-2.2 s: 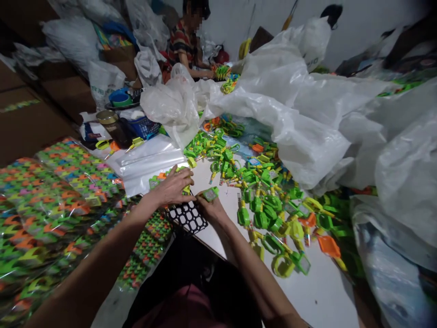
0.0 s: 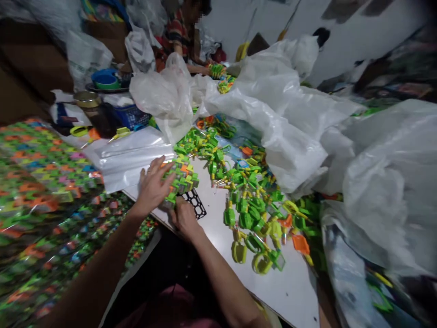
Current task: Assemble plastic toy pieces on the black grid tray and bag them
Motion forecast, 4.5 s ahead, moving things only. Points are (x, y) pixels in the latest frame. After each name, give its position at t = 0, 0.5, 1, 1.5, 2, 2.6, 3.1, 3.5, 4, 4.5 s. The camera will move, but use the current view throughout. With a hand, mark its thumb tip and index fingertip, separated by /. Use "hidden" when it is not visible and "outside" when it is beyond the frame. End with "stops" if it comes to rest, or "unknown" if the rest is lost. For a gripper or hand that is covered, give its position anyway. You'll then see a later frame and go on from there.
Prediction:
black grid tray: (186, 191) (179, 196) (176, 197) (177, 197) (180, 195) (182, 198) (181, 197) (180, 199) (180, 197) (175, 195)
blue toy piece: hidden hidden hidden hidden hidden (209, 199) (182, 202) hidden hidden hidden
green toy piece: hidden hidden hidden hidden hidden hidden hidden hidden (213, 181) (182, 190)
left hand: (176, 177)/(176, 167) (179, 192)/(184, 184) (172, 189)/(179, 182) (172, 189)/(179, 181) (167, 182)/(176, 176) (178, 184)/(183, 181) (188, 202)/(187, 186) (184, 193)/(184, 186) (184, 183)/(188, 180) (188, 191)/(187, 181)
right hand: (172, 210)/(170, 205) (251, 171)/(246, 167) (245, 179)/(241, 177) (242, 160)/(241, 158) unknown

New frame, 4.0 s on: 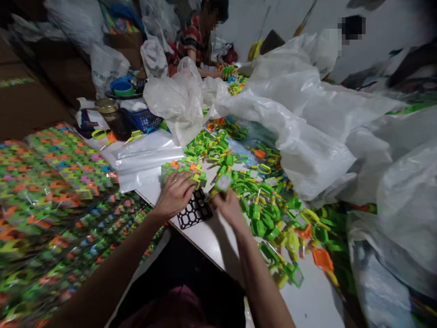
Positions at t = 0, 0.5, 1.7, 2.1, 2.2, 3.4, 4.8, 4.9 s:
black grid tray: (189, 199) (184, 194) (188, 199) (185, 203) (185, 203) (197, 209) (189, 210) (189, 209)
green toy piece: (223, 184) (191, 192) hidden hidden hidden hidden hidden hidden
yellow toy piece: hidden hidden (220, 192) (203, 197) (202, 197) hidden hidden hidden
left hand: (193, 186)/(197, 183) (197, 193)/(196, 183) (199, 200)/(199, 189) (203, 203)/(201, 186) (203, 202)/(201, 187) (208, 212)/(211, 202) (211, 207)/(214, 190) (212, 208)/(216, 189)
right hand: (213, 191)/(212, 193) (189, 200)/(183, 194) (209, 209)/(208, 212) (195, 202)/(195, 201) (195, 202)/(195, 199) (299, 229)/(302, 230) (213, 210)/(211, 210) (205, 207)/(203, 206)

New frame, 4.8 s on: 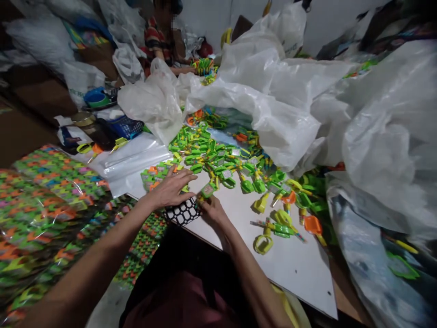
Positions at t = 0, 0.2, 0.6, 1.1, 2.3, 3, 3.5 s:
black grid tray: (175, 200) (174, 198) (174, 199) (180, 190) (182, 189) (181, 189) (178, 190)
green toy piece: (206, 191) (200, 190) (189, 188) hidden hidden hidden hidden
yellow toy piece: (259, 206) (259, 206) (259, 206) (245, 190) (210, 184) (211, 207) hidden
left hand: (195, 193)/(197, 178) (195, 194)/(198, 177) (196, 192)/(195, 187) (188, 168)/(189, 158) (177, 189)/(185, 183) (174, 190)/(182, 185) (180, 189)/(186, 185)
right hand: (199, 196)/(198, 197) (192, 195)/(192, 196) (192, 197)/(189, 194) (249, 199)/(248, 199) (218, 194)/(213, 193) (225, 203)/(219, 202) unknown

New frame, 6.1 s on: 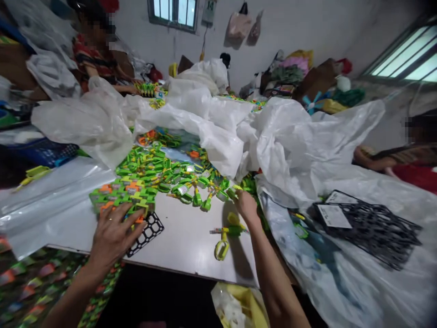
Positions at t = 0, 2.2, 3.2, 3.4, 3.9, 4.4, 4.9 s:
black grid tray: (132, 220) (124, 222) (128, 215) (126, 219) (125, 217) (127, 212) (123, 212)
yellow toy piece: hidden hidden hidden hidden (169, 229) (140, 238) hidden
left hand: (140, 224)/(144, 216) (150, 220)/(150, 211) (153, 211)/(157, 209) (157, 209)/(157, 209) (131, 203)/(132, 193) (131, 212)/(134, 199) (133, 227)/(141, 214)
right hand: (230, 201)/(229, 200) (155, 221)/(153, 221) (234, 198)/(230, 194) (247, 196)/(246, 197) (161, 240)/(160, 237) (131, 252)/(124, 250) (227, 237)/(232, 222)

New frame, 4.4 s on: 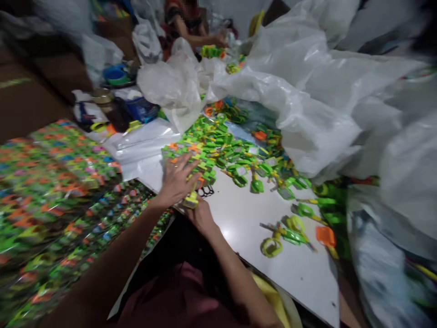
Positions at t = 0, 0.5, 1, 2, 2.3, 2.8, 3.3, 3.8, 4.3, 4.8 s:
black grid tray: (190, 173) (188, 171) (187, 170) (185, 169) (185, 167) (182, 170) (182, 170) (180, 171) (180, 167) (183, 169)
blue toy piece: hidden (187, 167) (182, 165) (180, 166) (181, 166) (177, 167) (177, 168) (177, 167) (176, 164) hidden
orange toy piece: (174, 164) (176, 163) (172, 160) (169, 163) (170, 162) (166, 163) (166, 163) (164, 164) (165, 161) (167, 160)
green toy piece: hidden hidden hidden (204, 195) (195, 193) hidden hidden hidden hidden hidden
yellow toy piece: (271, 247) (271, 247) (271, 247) (271, 247) (271, 247) (226, 183) (218, 194) (197, 193) (190, 184) hidden
green toy piece: hidden hidden hidden (246, 180) (246, 180) (248, 185) (250, 190) (245, 194) (248, 192) (222, 189)
left hand: (193, 174)/(197, 163) (193, 188)/(205, 179) (192, 186)/(200, 179) (189, 180)/(195, 177) (198, 192)/(198, 178) (193, 192)/(193, 182) (194, 181)/(197, 179) (202, 196)/(198, 180) (198, 191)/(196, 178) (203, 184)/(202, 177)
right hand: (184, 206)/(179, 202) (281, 235)/(293, 223) (262, 178)/(260, 171) (193, 195)/(194, 195) (191, 200)/(185, 197) (234, 187)/(228, 185) (232, 196)/(229, 198) (195, 199)/(191, 190) (236, 201)/(243, 201) (201, 192)/(199, 190)

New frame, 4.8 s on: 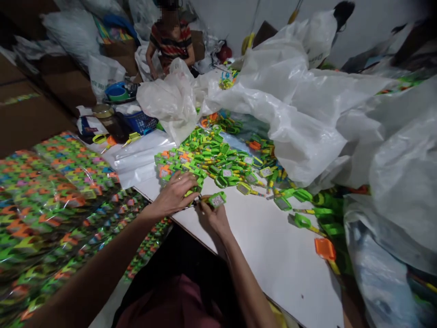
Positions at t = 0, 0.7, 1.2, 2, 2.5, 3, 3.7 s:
black grid tray: (180, 179) (178, 179) (178, 183) (201, 212) (207, 213) (207, 205) (206, 199)
orange toy piece: (164, 171) (163, 172) (163, 176) (187, 196) (191, 197) (195, 193) (194, 185)
yellow toy piece: (243, 188) (242, 186) (216, 204) (231, 251) hidden hidden hidden
left hand: (199, 194)/(198, 187) (196, 207)/(197, 199) (204, 211)/(203, 196) (223, 244)/(228, 222) (192, 197)/(193, 179) (225, 241)/(234, 223) (236, 235)/(246, 225)
right hand: (198, 202)/(196, 200) (247, 197)/(244, 193) (201, 206)/(200, 207) (226, 246)/(225, 238) (255, 234)/(252, 224) (222, 240)/(218, 235) (268, 244)/(262, 236)

